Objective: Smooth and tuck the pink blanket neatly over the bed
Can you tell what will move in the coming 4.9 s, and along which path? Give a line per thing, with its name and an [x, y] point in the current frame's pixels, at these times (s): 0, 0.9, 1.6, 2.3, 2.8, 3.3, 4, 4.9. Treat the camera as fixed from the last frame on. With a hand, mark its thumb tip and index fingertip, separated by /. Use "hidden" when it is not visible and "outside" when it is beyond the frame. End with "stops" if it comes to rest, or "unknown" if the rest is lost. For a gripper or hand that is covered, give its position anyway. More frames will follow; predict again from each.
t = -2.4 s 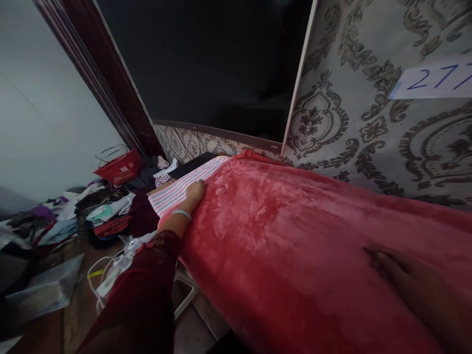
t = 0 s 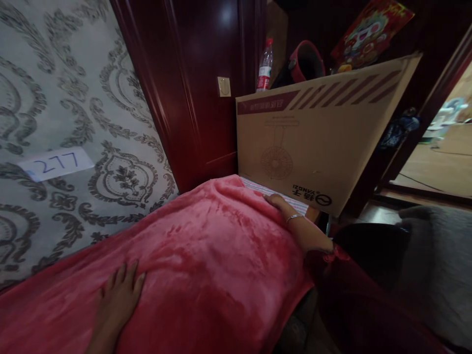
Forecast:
pink fleece blanket: [144, 292] [143, 294] [144, 294] [144, 298] [144, 302] [143, 302] [144, 302] [151, 296]
right hand: [262, 197]/[267, 201] [240, 207]/[242, 203] [265, 194]/[262, 192] unknown

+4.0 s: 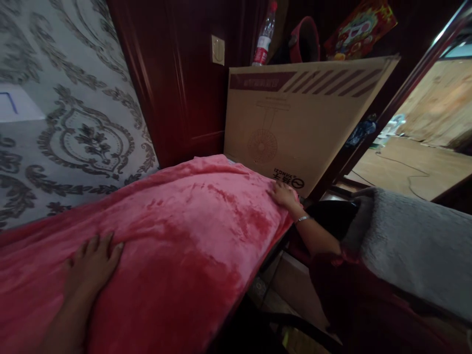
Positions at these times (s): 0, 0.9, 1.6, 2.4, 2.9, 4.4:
pink fleece blanket: [119, 270] [127, 265] [144, 251] [144, 240] [142, 253] [133, 254]
left hand: [117, 238]/[108, 232] [119, 249]/[105, 238] [195, 205]/[192, 195] [184, 187]/[178, 186] [180, 187]/[183, 184] [179, 189]/[180, 182]
right hand: [273, 189]/[274, 183] [222, 197]/[222, 187] [222, 159]/[226, 155] [204, 169]/[205, 174] [216, 167]/[218, 164] [195, 163]/[199, 166]

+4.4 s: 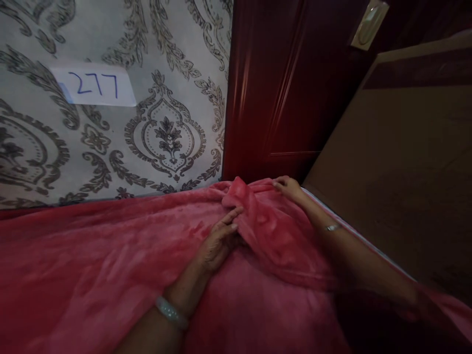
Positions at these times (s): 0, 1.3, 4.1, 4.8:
pink fleece blanket: [151, 295] [160, 297] [173, 318] [183, 314]
left hand: [239, 225]/[242, 209] [248, 244]/[253, 226] [154, 255]/[156, 244] [32, 253]/[36, 237]
right hand: [268, 183]/[271, 189] [294, 204]/[292, 198] unknown

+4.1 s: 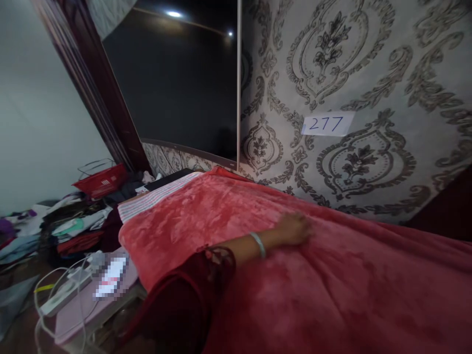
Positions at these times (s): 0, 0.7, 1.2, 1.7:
pink fleece blanket: [313, 285] [307, 291] [292, 274] [291, 277]
left hand: [314, 235]/[312, 229] [249, 193]/[248, 186] [288, 213]/[292, 203] [288, 214]/[291, 203]

